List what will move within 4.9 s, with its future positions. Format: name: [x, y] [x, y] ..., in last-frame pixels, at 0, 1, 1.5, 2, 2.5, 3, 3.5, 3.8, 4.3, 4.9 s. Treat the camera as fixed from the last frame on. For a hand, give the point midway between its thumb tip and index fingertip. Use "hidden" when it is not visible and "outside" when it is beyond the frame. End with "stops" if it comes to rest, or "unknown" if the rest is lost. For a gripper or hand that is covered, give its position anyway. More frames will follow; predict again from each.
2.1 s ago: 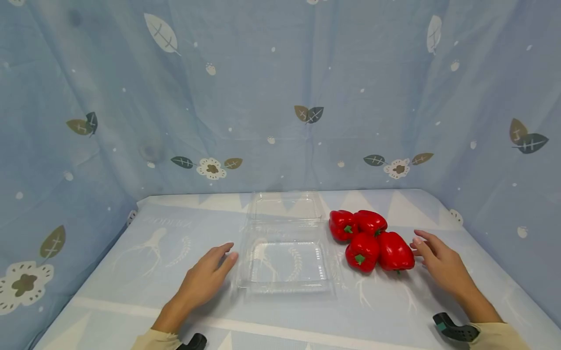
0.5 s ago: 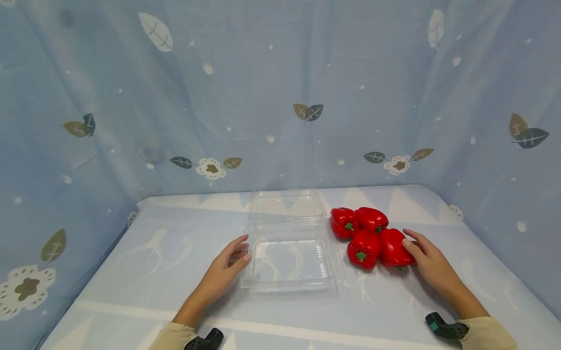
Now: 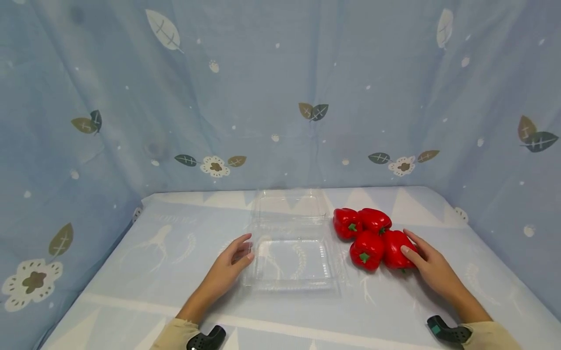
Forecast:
red bell pepper: [400, 250] [401, 250] [404, 246] [405, 240] [399, 229] [388, 212] [376, 210] [370, 208] [359, 207] [344, 207]
right hand: [401, 239] [406, 242] [411, 236] [413, 228] [408, 219] [397, 204] [385, 201] [380, 196] [365, 195] [347, 195]

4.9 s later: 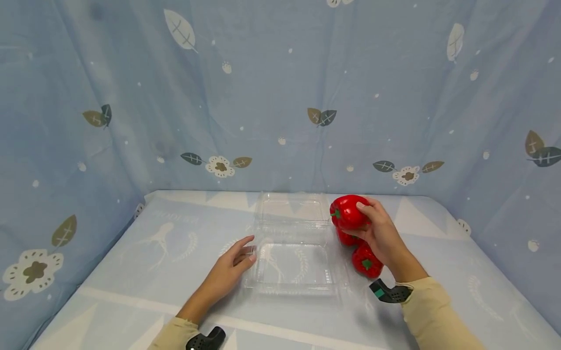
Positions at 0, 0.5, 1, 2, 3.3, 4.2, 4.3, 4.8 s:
red bell pepper: [351, 212] [343, 210] [337, 208] [322, 214] [299, 228] [287, 238] [286, 240] [283, 244]
right hand: [354, 200] [346, 199] [338, 202] [321, 206] [294, 222] [282, 235] [280, 236] [277, 242]

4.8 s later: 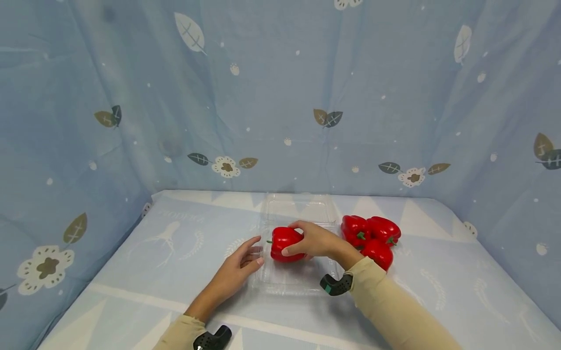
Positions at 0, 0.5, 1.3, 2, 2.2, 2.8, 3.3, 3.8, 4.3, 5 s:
right hand: [283, 241] [283, 245] [286, 244] [290, 243] [295, 239] [315, 231] [349, 233] [382, 235] [391, 240] [389, 247]

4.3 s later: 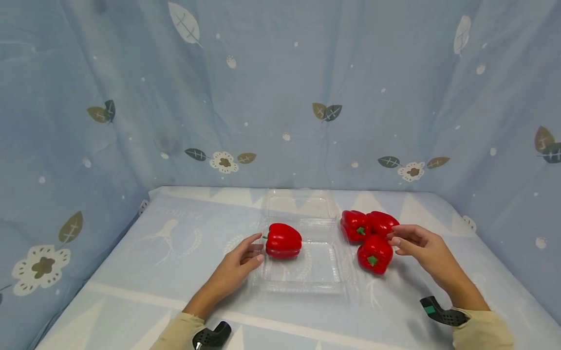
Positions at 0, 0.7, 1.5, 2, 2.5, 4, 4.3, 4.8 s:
right hand: [391, 236] [389, 242] [383, 245] [381, 250] [381, 247] [381, 239] stops

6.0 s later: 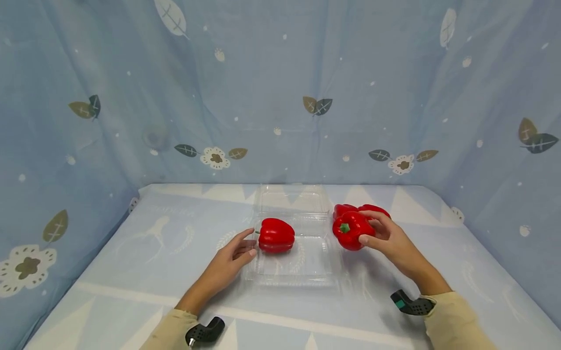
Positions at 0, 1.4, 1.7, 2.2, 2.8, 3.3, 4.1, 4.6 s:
red bell pepper: [353, 230] [324, 222] [320, 222] [319, 225] [316, 229] [315, 232] [315, 235] [314, 237]
right hand: [358, 226] [322, 217] [317, 218] [312, 220] [309, 225] [309, 228] [307, 232] [307, 235]

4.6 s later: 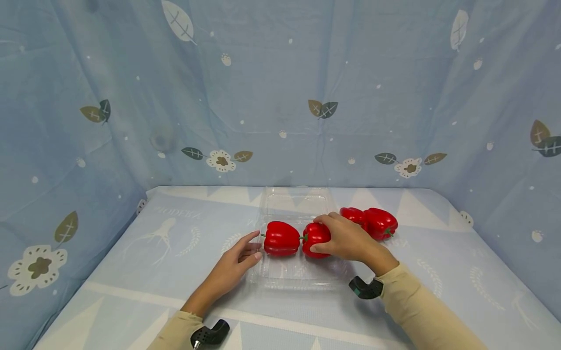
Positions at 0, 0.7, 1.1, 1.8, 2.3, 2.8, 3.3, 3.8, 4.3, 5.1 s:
right hand: [312, 238] [312, 240] [312, 239] [313, 234] [327, 221] [355, 206] [386, 200] [393, 208] [387, 210] [389, 216]

